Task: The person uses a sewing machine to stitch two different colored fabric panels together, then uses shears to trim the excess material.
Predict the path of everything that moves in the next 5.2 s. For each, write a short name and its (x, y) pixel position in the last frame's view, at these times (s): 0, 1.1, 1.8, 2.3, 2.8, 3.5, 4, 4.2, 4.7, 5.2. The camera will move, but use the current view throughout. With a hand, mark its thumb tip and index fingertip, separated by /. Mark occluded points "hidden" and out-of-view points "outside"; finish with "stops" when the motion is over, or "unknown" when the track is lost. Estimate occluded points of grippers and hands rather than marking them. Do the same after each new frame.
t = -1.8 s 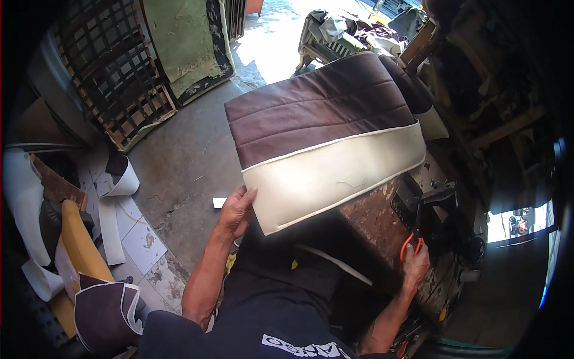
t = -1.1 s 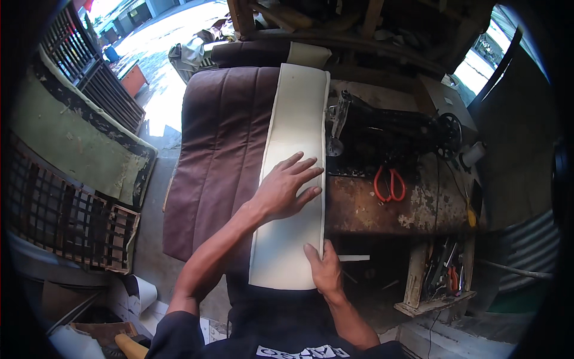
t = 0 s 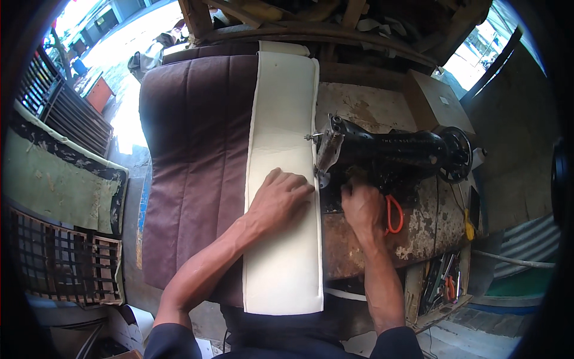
black sewing machine handwheel: (454, 154) (454, 154) (457, 154) (452, 152) (447, 141) (447, 141) (447, 141) (447, 141) (453, 155) (447, 147)
left hand: (306, 202)/(309, 189) (305, 204)/(314, 182) (302, 207)/(314, 189) (301, 208)/(312, 190) (302, 208)/(315, 190) (297, 211)/(313, 196) (299, 213)/(314, 197) (295, 214)/(309, 198) stops
right hand: (334, 187)/(340, 183) (317, 195)/(320, 197) (467, 109)/(468, 115) (474, 147)/(465, 148) (461, 178)/(461, 170) (329, 155)/(328, 144) (330, 162)/(326, 145) (348, 177)/(347, 175) (445, 113)/(449, 125) (457, 161)/(460, 154)

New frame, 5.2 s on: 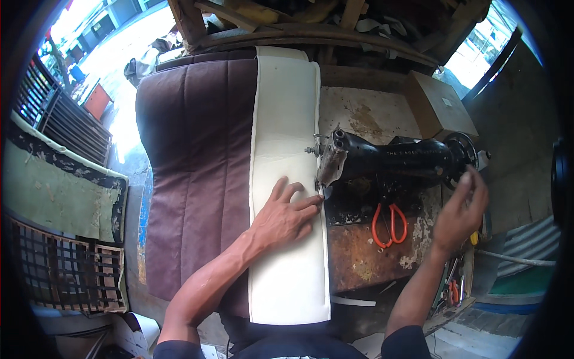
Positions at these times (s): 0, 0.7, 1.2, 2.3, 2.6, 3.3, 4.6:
maroon and cream fabric seat cover: (238, 178) (242, 177) (239, 179) (243, 169) (244, 162) (247, 150) (249, 130)
left hand: (306, 226)/(315, 212) (306, 225)/(317, 211) (304, 228)/(315, 212) (307, 248)/(323, 225) (306, 238)/(324, 216) (311, 244)/(318, 212) (311, 201)/(310, 177)
right hand: (468, 174)/(470, 166) (476, 193)/(472, 185) (332, 154)/(329, 144) (336, 293)/(323, 281) (338, 286)/(327, 272) (337, 276)/(326, 255) (336, 233)/(326, 213)

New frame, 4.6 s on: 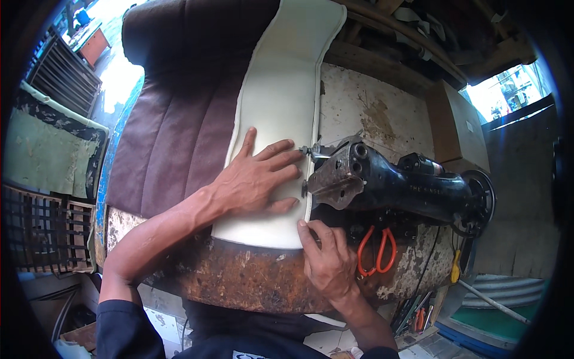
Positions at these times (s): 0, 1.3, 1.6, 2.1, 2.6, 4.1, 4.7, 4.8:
maroon and cream fabric seat cover: (229, 103) (227, 93) (229, 90) (229, 86) (217, 85) (210, 82) stops
left hand: (290, 202)/(294, 172) (284, 226)/(299, 219) (279, 226)/(289, 219) (279, 216)/(295, 209) (282, 207)/(295, 198) (288, 202)/(297, 196) (288, 203)/(301, 196) (287, 199)/(301, 191)
right hand: (311, 245)/(304, 222) (313, 233)/(309, 219) (308, 244)/(308, 223) (306, 234)/(305, 214) (308, 226)/(307, 204) (357, 143)/(334, 132) (363, 148)/(339, 134) (367, 148)/(340, 134)

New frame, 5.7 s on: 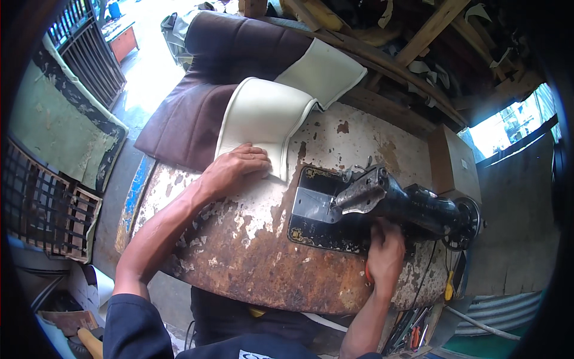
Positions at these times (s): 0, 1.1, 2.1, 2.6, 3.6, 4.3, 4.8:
maroon and cream fabric seat cover: (242, 94) (224, 117) (200, 228) (212, 223) (212, 223) (212, 223) (204, 251)
orange-handled shears: (369, 269) (304, 276) (374, 299) (372, 264) (304, 314) (395, 283) (395, 283)
left hand: (262, 175)/(269, 167) (193, 208)/(196, 206) (204, 303)/(217, 286) (175, 225)/(204, 223) (131, 283)/(234, 251) (74, 250)/(52, 242) (244, 320)/(242, 307)
right hand: (374, 232)/(379, 217) (300, 278)/(310, 252) (268, 310)/(268, 306) (364, 278)/(382, 263) (284, 301)/(314, 287) (302, 326)/(314, 311) outside/(305, 320)

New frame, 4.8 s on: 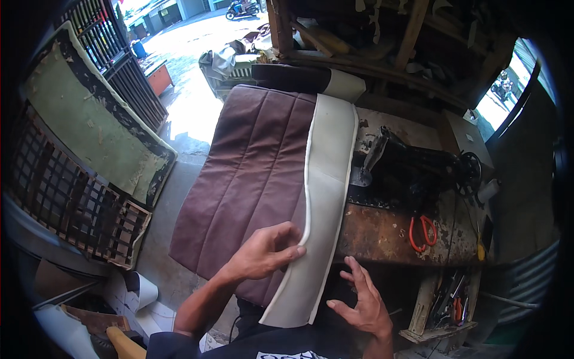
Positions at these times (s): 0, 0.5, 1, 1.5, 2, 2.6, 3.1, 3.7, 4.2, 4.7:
maroon and cream fabric seat cover: (278, 188) (297, 204) (223, 200) (225, 231) (273, 223) (249, 211) (282, 216) (240, 219) (301, 232) (265, 202)
left hand: (303, 249)/(301, 245) (247, 135)/(223, 128) (121, 202)/(119, 197) (163, 266)/(160, 262) (194, 204)/(195, 186) (191, 109)/(181, 112) (241, 136)/(229, 139) (133, 143)/(135, 151) (180, 197)/(179, 185) (160, 135)/(156, 142)
right hand: (328, 310)/(352, 260) (392, 288)/(404, 266) (388, 274)/(392, 257) (325, 174)/(337, 146) (328, 222)/(348, 204) (326, 246)/(337, 240) (331, 259)/(344, 262) (332, 167)/(339, 161) (420, 193)/(426, 168) (387, 195)/(392, 180)

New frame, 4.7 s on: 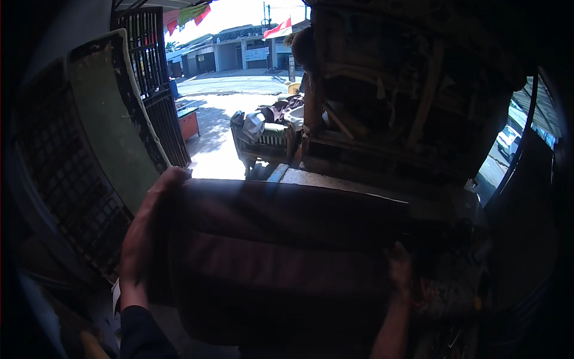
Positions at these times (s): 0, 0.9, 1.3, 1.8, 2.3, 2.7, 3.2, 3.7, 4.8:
maroon and cream fabric seat cover: (283, 260) (286, 271) (293, 270) (306, 265) (308, 265) (307, 261) (292, 274) stops
left hand: (196, 184)/(190, 189) (330, 278)/(340, 262) (348, 247)/(351, 222) (348, 221)/(338, 212) (347, 218)/(338, 210) (358, 219)/(351, 211) (358, 266)/(362, 255) stops
right hand: (389, 259)/(393, 247) (353, 269)/(355, 263) (354, 268)/(360, 262) (353, 267)/(360, 262) (355, 265)/(358, 262) (356, 264)/(358, 262) (351, 291)/(352, 294) (357, 286)/(359, 290) (371, 250)/(376, 253)

